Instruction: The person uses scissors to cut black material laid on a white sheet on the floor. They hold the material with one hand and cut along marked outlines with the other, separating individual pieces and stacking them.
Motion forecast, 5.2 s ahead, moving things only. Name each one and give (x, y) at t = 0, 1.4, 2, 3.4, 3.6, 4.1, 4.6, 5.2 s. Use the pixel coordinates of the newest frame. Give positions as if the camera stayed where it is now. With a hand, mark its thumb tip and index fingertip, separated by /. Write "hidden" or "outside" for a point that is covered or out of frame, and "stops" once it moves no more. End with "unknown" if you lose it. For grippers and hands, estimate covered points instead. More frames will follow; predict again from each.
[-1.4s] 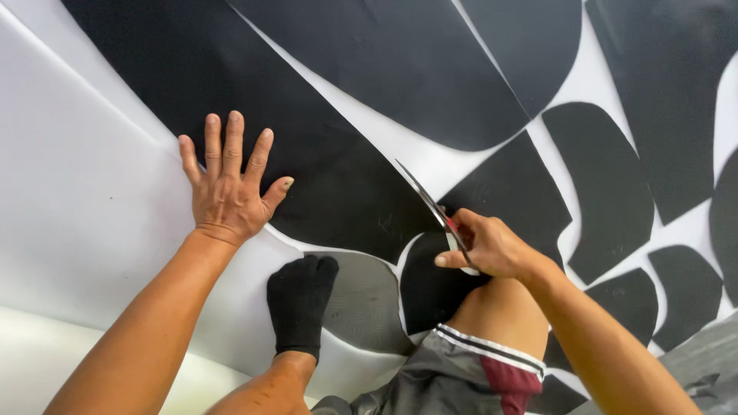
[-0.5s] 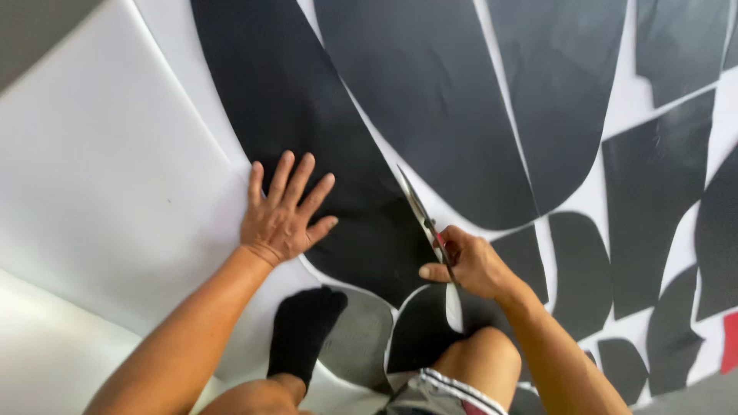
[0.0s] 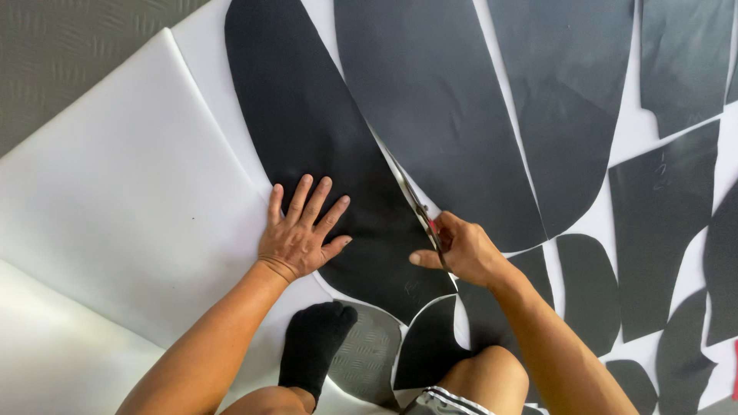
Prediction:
red-handled scissors: (423, 217) (341, 97) outside (456, 343) (455, 339) (432, 362) (400, 314) (431, 296)
long black foam-backed panel with tapered end: (329, 161) (329, 161) (329, 161) (337, 196) (331, 185) (86, 161) (140, 174) (223, 193)
left hand: (349, 240)/(349, 199) (341, 238)/(338, 195) (339, 239)/(337, 196) (274, 108)/(224, 92) (256, 164)/(241, 151) (18, 210)/(21, 198) unknown
right hand: (413, 261)/(437, 244) (322, 147)/(355, 138) outside (420, 359)/(435, 355) (422, 359)/(434, 351) (403, 394)/(405, 375) (372, 329)/(364, 324) (406, 304)/(401, 304)

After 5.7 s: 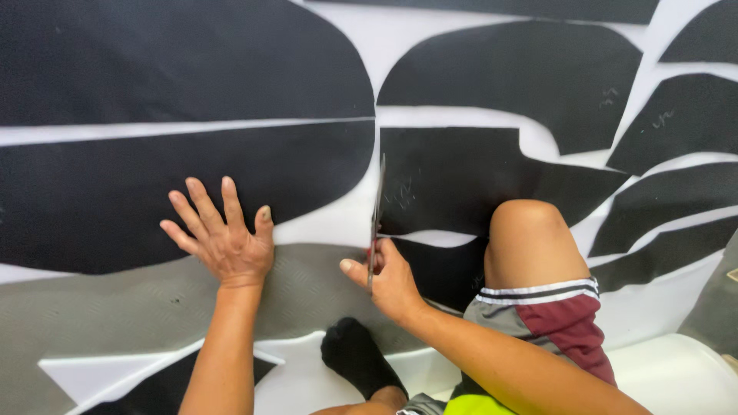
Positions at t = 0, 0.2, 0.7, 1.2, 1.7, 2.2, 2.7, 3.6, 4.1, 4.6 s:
red-handled scissors: (376, 225) (377, 207) (382, 183) (383, 139) (382, 83) (385, 56) (346, 23) outside outside outside
right hand: (345, 263)/(362, 255) (346, 246)/(359, 243) (355, 223)/(373, 219) (358, 190)/(377, 181) (372, 147)/(390, 136) (396, 120)/(427, 101) (368, 90)/(392, 62) (273, 33)/(310, 7) (206, 1)/outside outside

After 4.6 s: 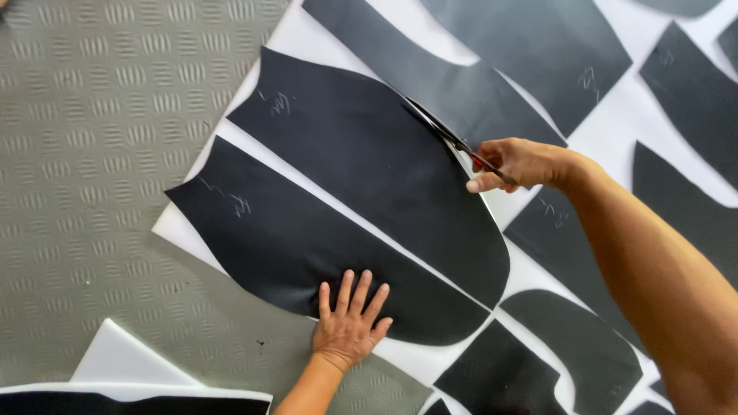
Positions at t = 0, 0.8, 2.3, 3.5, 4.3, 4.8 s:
red-handled scissors: (460, 144) (405, 88) outside (395, 414) (393, 408) (385, 398)
long black foam-backed panel with notched end: (306, 248) (306, 248) (261, 226) (259, 242) stops
long black foam-backed panel with notched end: (381, 173) (381, 173) (347, 220) (247, 257) stops
left hand: (390, 320)/(386, 284) (390, 319)/(384, 280) (306, 341)/(314, 305) (345, 340)/(334, 311) (306, 334)/(282, 301) (304, 333)/(282, 301)
right hand: (466, 189)/(477, 175) (413, 132)/(432, 117) outside outside outside outside

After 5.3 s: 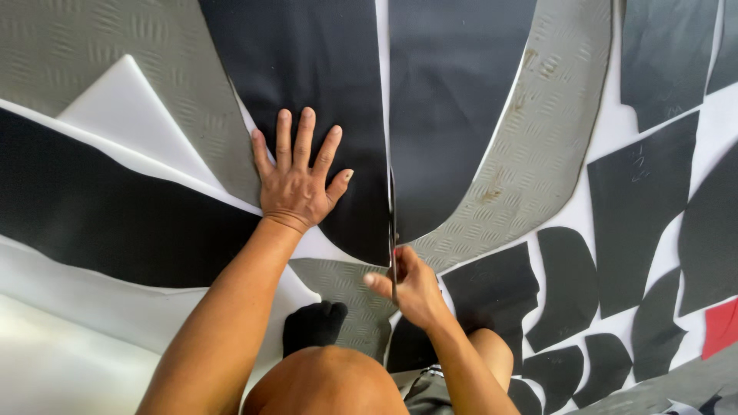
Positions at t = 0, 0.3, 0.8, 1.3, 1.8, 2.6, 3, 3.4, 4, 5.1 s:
red-handled scissors: (393, 236) (392, 220) (392, 193) (388, 147) (385, 88) outside outside outside outside (542, 234)
long black foam-backed panel with tapered end: (92, 207) (92, 207) (92, 207) (92, 207) (92, 207) (92, 207) (92, 207) (92, 207) (92, 207) (92, 176)
left hand: (350, 169)/(338, 127) (348, 169)/(337, 127) (347, 172)/(336, 130) (347, 174)/(335, 130) (345, 173)/(333, 129) (344, 169)/(332, 126) (343, 168)/(331, 124) (342, 166)/(329, 122) (344, 169)/(332, 123) outside
right hand: (367, 278)/(384, 266) (360, 259)/(381, 252) (362, 239)/(389, 234) (355, 197)/(384, 192) (351, 140)/(381, 145) (338, 41)/(375, 55) outside outside (491, 27)/(519, 27) (230, 260)/(237, 201)

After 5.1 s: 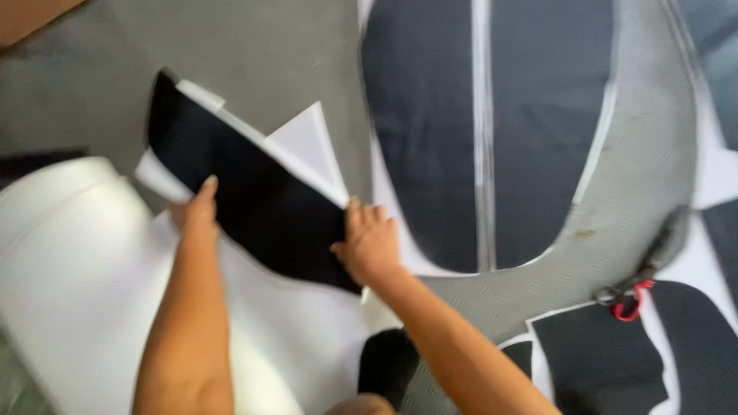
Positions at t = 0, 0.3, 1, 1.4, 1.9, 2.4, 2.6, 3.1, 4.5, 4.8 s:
red-handled scissors: (646, 273) (646, 273) (646, 273) (646, 273) (646, 273) (646, 273) (659, 263) (656, 249) outside outside
long black foam-backed panel with tapered end: (254, 196) (247, 182) (417, 96) (445, 237) stops
long black foam-backed panel with notched end: (548, 104) (548, 104) (548, 104) (533, 89) (570, 261) (440, 88) (413, 270) stops
left hand: (214, 174)/(168, 200) (193, 164)/(172, 165) (363, 46)/(324, 8) (440, 127)/(429, 110) (545, 129)/(550, 129) outside (452, 121)/(450, 105) (464, 412)/(509, 411) outside outside
right hand: (338, 248)/(355, 200) (341, 244)/(355, 230) (515, 211)/(563, 204) (534, 211)/(565, 213) (605, 373)/(643, 340) (458, 271)/(497, 242) (609, 265)/(660, 266) (644, 248)/(675, 253) outside outside

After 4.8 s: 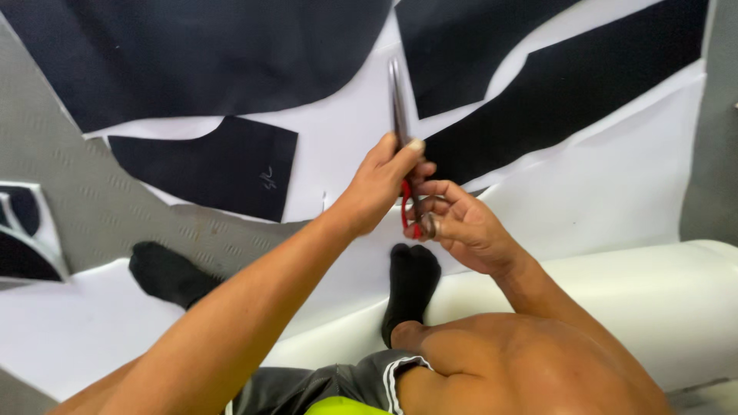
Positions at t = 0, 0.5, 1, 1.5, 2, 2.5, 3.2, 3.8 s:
red-handled scissors: (405, 156) (501, 173) (478, 202) (387, 267) (376, 245) (363, 230) (347, 178) (340, 133)
left hand: (416, 143)/(419, 156) (371, 139)/(361, 101) (351, 68)/(326, 21) (345, 74)/(323, 24) (313, 241)/(322, 249) (322, 217)/(325, 224) (325, 221)/(326, 225) (298, 160)/(244, 143)
right hand: (435, 215)/(418, 190) (468, 217)/(477, 200) (459, 251)/(467, 229) (394, 307)/(392, 300) (371, 290)/(381, 268) (354, 273)/(369, 260) (341, 226)/(357, 210) (361, 182)/(378, 155)

